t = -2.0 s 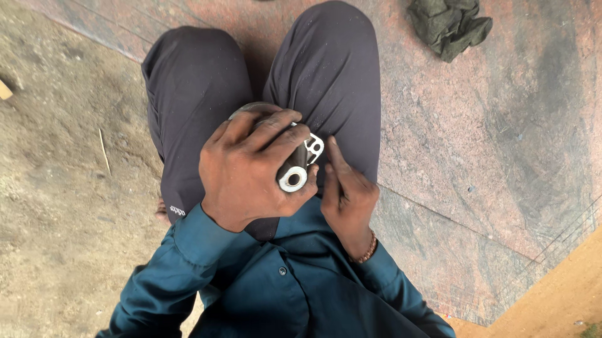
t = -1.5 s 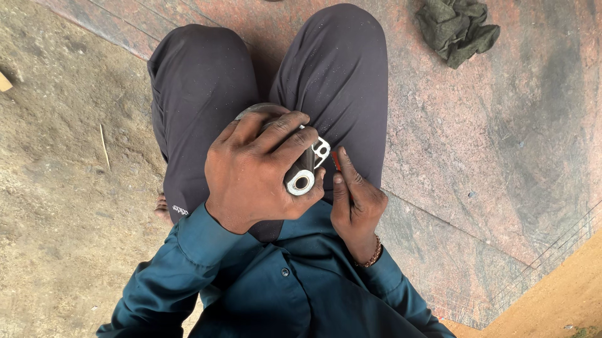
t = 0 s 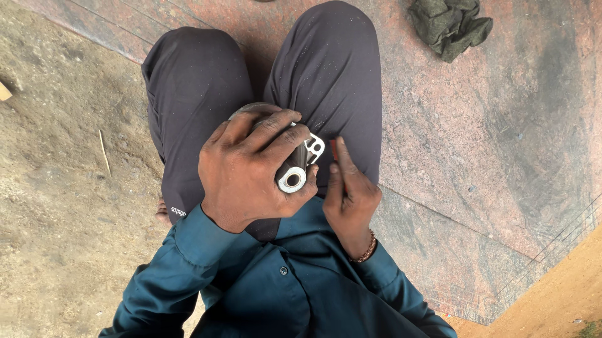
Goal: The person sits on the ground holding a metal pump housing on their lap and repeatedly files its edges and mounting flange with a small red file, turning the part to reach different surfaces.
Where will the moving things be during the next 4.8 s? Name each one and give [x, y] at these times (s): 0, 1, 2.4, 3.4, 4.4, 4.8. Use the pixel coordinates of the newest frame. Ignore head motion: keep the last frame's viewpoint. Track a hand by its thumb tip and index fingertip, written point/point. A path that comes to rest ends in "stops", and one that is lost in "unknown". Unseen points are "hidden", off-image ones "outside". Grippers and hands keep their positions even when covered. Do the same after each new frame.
small red serrated file: [334, 152] [331, 160] [324, 168] [326, 163] [323, 167] [320, 168]
right hand: [336, 164]/[339, 140] [334, 172]/[336, 152] [328, 176]/[330, 155] stops

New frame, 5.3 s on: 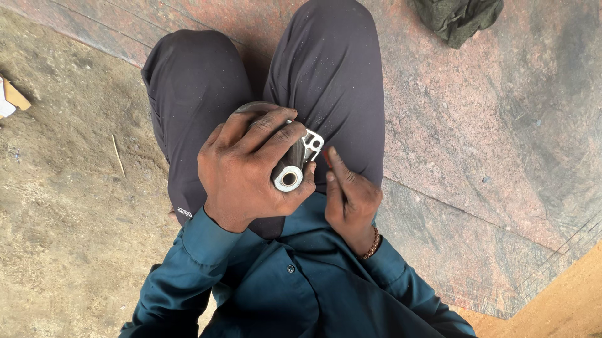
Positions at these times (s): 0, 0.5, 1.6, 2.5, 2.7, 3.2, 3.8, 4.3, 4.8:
metal pump housing: [290, 156] [290, 157] [291, 156] [287, 155] [283, 154] [252, 200] [255, 159] [258, 148] [295, 158]
small red serrated file: [327, 160] [331, 159] [329, 158] [345, 159] [370, 154] [368, 151] [380, 149] [382, 161] [337, 166]
left hand: [308, 161]/[299, 129] [308, 161]/[299, 129] [309, 161]/[300, 128] [306, 162]/[296, 129] [302, 166]/[295, 129] [278, 230]/[238, 153] [282, 176]/[247, 109] [293, 180]/[254, 104] [321, 213]/[309, 133]
right hand: [332, 171]/[334, 149] [333, 169]/[336, 147] [333, 170]/[335, 147] [345, 169]/[353, 145] [369, 167]/[375, 140] [366, 160]/[367, 136] [380, 163]/[379, 135] [382, 171]/[381, 144] [346, 175]/[341, 155]

